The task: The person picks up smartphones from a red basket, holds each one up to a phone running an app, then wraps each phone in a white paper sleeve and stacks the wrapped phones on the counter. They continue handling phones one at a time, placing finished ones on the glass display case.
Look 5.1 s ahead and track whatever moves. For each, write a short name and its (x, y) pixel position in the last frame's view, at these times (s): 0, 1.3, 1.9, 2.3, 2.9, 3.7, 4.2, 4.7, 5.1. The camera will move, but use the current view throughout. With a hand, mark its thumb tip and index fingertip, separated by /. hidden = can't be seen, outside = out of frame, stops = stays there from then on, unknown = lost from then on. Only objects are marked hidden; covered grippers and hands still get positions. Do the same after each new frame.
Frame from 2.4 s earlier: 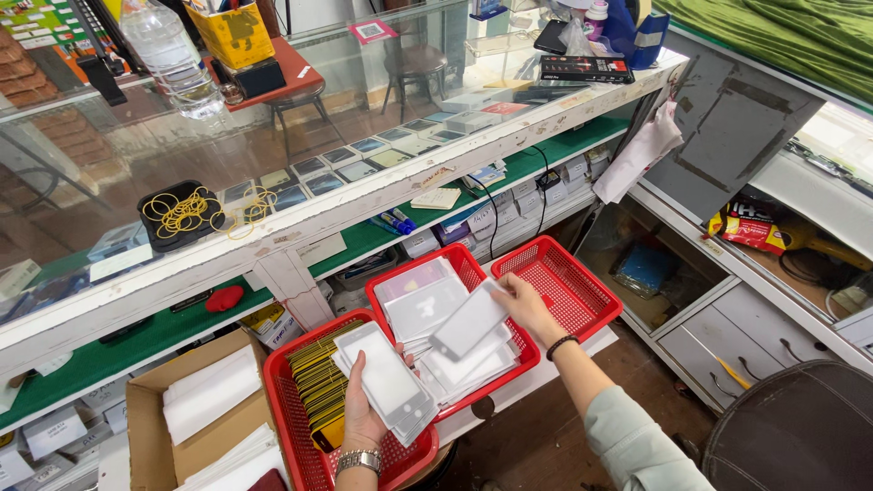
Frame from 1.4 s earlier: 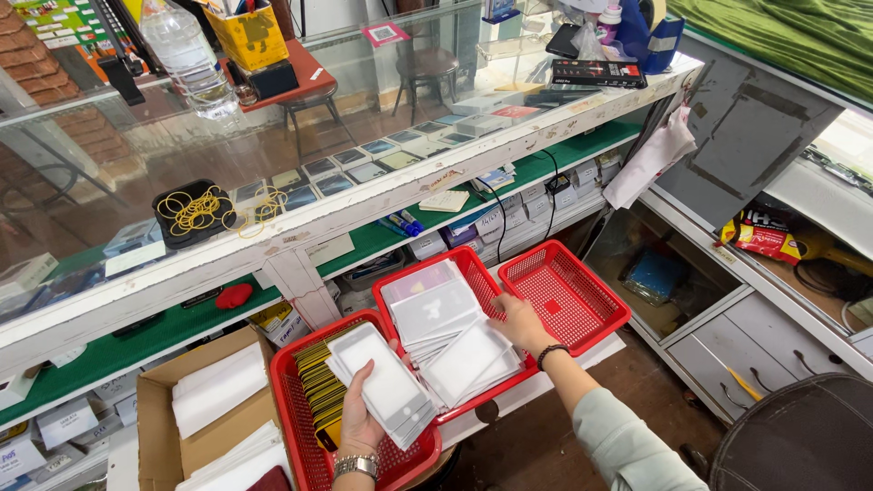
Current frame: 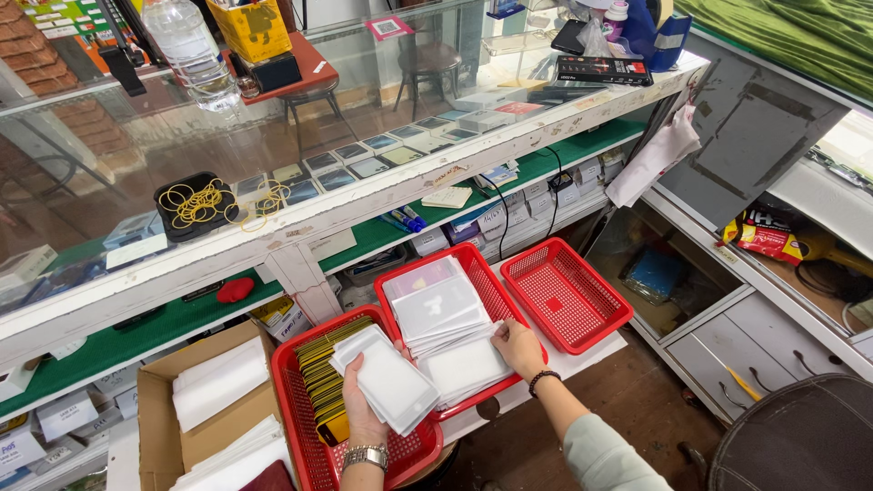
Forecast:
stack of sleeved phone screen glasses: (386, 378) (393, 380) (399, 382) (402, 381) (436, 365) (444, 334) (436, 324) (397, 359) (396, 357)
left hand: (361, 356)/(386, 340) (372, 362)/(397, 341) (365, 354)/(407, 344) (383, 365)/(408, 346) (433, 351)/(431, 340) (454, 357)/(427, 323) (443, 335)/(423, 324) (388, 355)/(394, 352) (386, 349)/(387, 346)
right hand: (490, 338)/(500, 330) (481, 351)/(504, 336) (433, 303)/(429, 296) (481, 310)/(489, 306) (442, 368)/(434, 337) (462, 304)/(456, 284) (454, 341)/(457, 312) (478, 358)/(499, 332) (476, 326)/(481, 329)

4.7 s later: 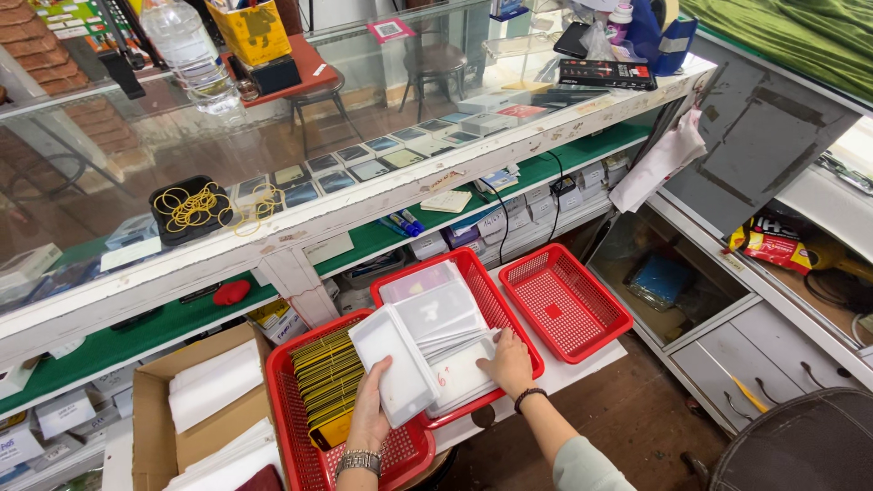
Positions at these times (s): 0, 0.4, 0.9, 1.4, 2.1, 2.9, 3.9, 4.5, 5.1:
stack of sleeved phone screen glasses: (394, 363) (393, 361) (442, 369) (417, 365) (395, 364) (408, 294) (407, 291) (336, 328) (310, 321)
sleeved screen glass with red mark: (461, 371) (462, 359) (439, 364) (416, 364) (394, 362) hidden hidden hidden hidden
left hand: (386, 359)/(392, 356) (384, 353)/(385, 349) (426, 355)/(444, 356) (407, 358)/(422, 359) (379, 354)/(396, 358) (413, 305)/(395, 289) (417, 309)/(379, 288) (324, 320)/(335, 313) (291, 315)/(307, 310)
right hand: (477, 363)/(498, 337) (474, 331)/(479, 335) (442, 306)/(442, 287) (481, 353)/(504, 333) (509, 283)/(504, 282) (426, 310)/(427, 275) (421, 306)/(419, 280) (330, 266)/(322, 251) (268, 241)/(266, 221)

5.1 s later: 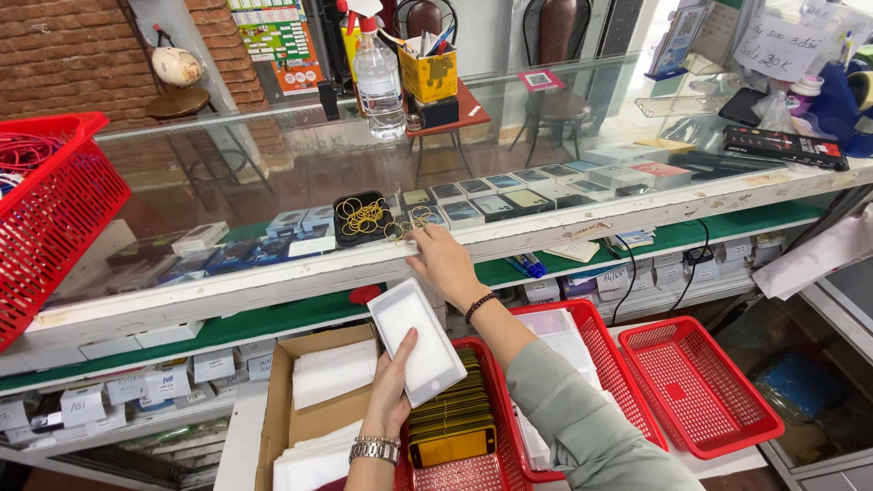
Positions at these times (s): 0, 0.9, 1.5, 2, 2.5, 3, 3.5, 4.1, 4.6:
stack of sleeved phone screen glasses: (416, 340) (415, 352) (492, 375) (490, 361) (498, 255) (495, 203) (502, 209) stops
stack of sleeved phone screen glasses: hidden hidden hidden hidden hidden hidden (550, 421) (557, 428) (495, 389)
yellow rubber band: (408, 239) (438, 315) (537, 312) (497, 352) (499, 252) (496, 198) (503, 203) stops
left hand: (412, 333)/(421, 330) (405, 349)/(422, 339) (488, 368)/(480, 349) (476, 347)/(467, 340) (489, 277)/(456, 258) (475, 274)/(462, 261) (522, 371)/(517, 353) (553, 438)/(537, 400) (496, 390)/(493, 367)
right hand: (408, 261)/(410, 242) (437, 320)/(438, 325) (555, 270)/(516, 298) (504, 336)/(500, 334) (515, 268)/(508, 247) (505, 220)/(505, 209) (563, 362)/(578, 347) (577, 407)/(587, 405) (568, 431)/(598, 414)

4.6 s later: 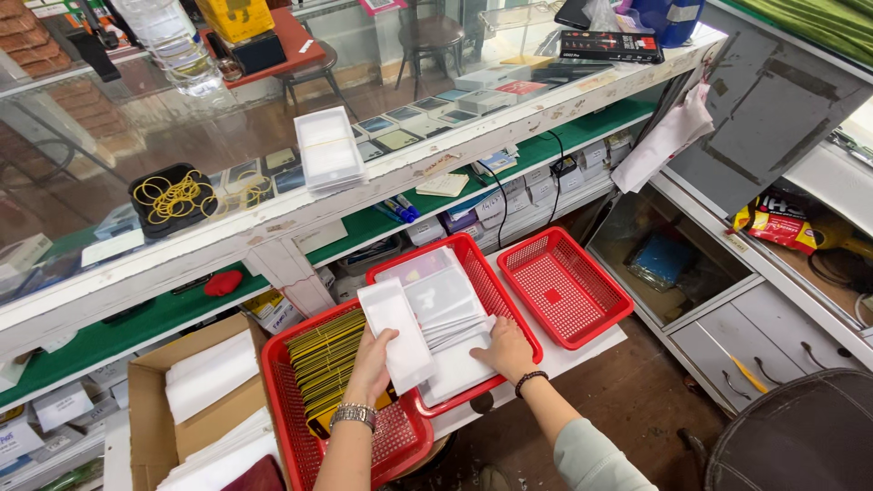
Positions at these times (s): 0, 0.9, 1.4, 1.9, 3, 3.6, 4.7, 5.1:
stack of sleeved phone screen glasses: (396, 333) (424, 354) (391, 347) (431, 357) (426, 357) (422, 354) (410, 352) (395, 349)
sleeved screen glass with dark print: hidden hidden hidden hidden hidden hidden (457, 338) (396, 346)
left hand: (395, 334)/(391, 312) (419, 331)/(444, 329) (384, 329)/(405, 319) (420, 325)/(451, 331) (406, 317)/(437, 325) (420, 337)/(453, 335) (398, 317)/(427, 322) (387, 332)/(417, 323)
right hand: (471, 351)/(495, 327) (454, 284)/(456, 275) (483, 339)/(499, 330) (442, 297)/(441, 283) (436, 297)/(429, 284) (478, 327)/(494, 312) (449, 281)/(450, 269) (439, 312)/(440, 296)

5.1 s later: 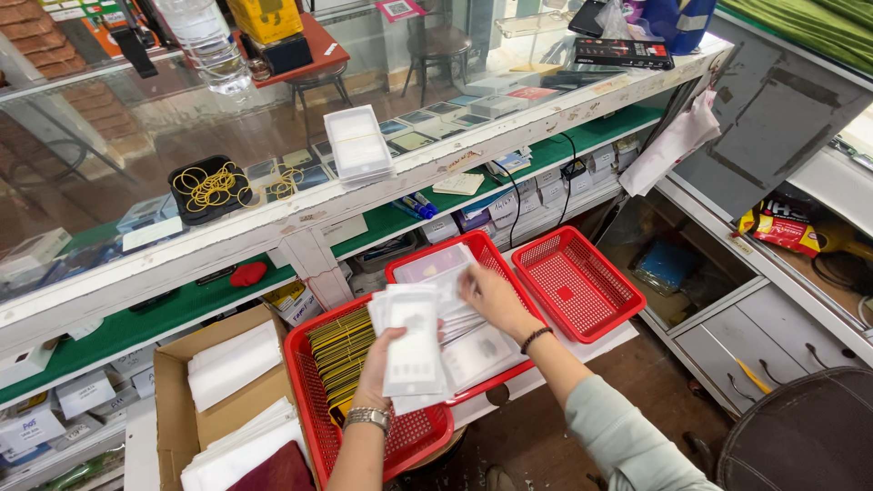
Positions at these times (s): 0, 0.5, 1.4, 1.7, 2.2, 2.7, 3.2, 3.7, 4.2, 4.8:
stack of sleeved phone screen glasses: (411, 344) (385, 346) (396, 342) (399, 339) (402, 342) (449, 357) (411, 347) (390, 347) (433, 354) (399, 348)
sleeved screen glass with dark print: (412, 341) (385, 342) (396, 338) (400, 335) (405, 338) hidden hidden hidden hidden hidden
sleeved screen glass with dark print: (479, 353) (466, 359) (478, 357) (478, 355) (490, 352) (453, 352) (409, 338) (387, 337) hidden hidden
left hand: (403, 327)/(432, 319) (369, 330)/(400, 316) (382, 325)/(414, 316) (387, 322)/(418, 312) (384, 318)/(418, 315) (440, 331)/(479, 339) (399, 322)/(432, 323) (376, 322)/(408, 323) (421, 331)/(460, 334) (385, 325)/(414, 319)
right hand: (453, 308)/(453, 293) (461, 378)/(453, 343) (506, 357)/(503, 324) (505, 342)/(509, 320) (510, 330)/(501, 319) (437, 308)/(429, 287) (503, 355)/(503, 326) (502, 302)/(495, 294) (463, 283)/(466, 267) (500, 342)/(503, 326)

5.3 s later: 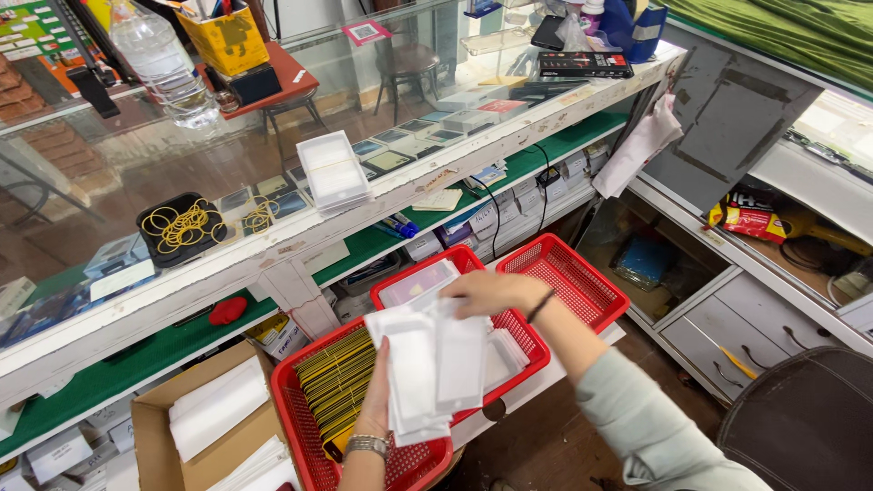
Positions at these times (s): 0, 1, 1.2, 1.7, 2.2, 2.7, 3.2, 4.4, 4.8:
stack of sleeved phone screen glasses: (412, 371) (396, 367) (382, 365) (440, 354) (428, 339) (418, 344) (390, 365) (397, 375) (374, 391)
left hand: (387, 339)/(423, 340) (386, 354)/(416, 344) (374, 354)/(398, 341) (427, 336)/(455, 336) (419, 330)/(447, 321) (408, 334)/(436, 322) (368, 341)/(397, 334) (385, 366)/(408, 346) (360, 378)/(386, 360)
right hand: (459, 315)/(444, 303) (492, 351)/(494, 344) (489, 322)/(483, 309) (432, 302)/(426, 280) (490, 360)/(488, 334) (485, 352)/(478, 332) (426, 305)/(420, 306) (456, 362)/(451, 330) (446, 309)/(438, 302)

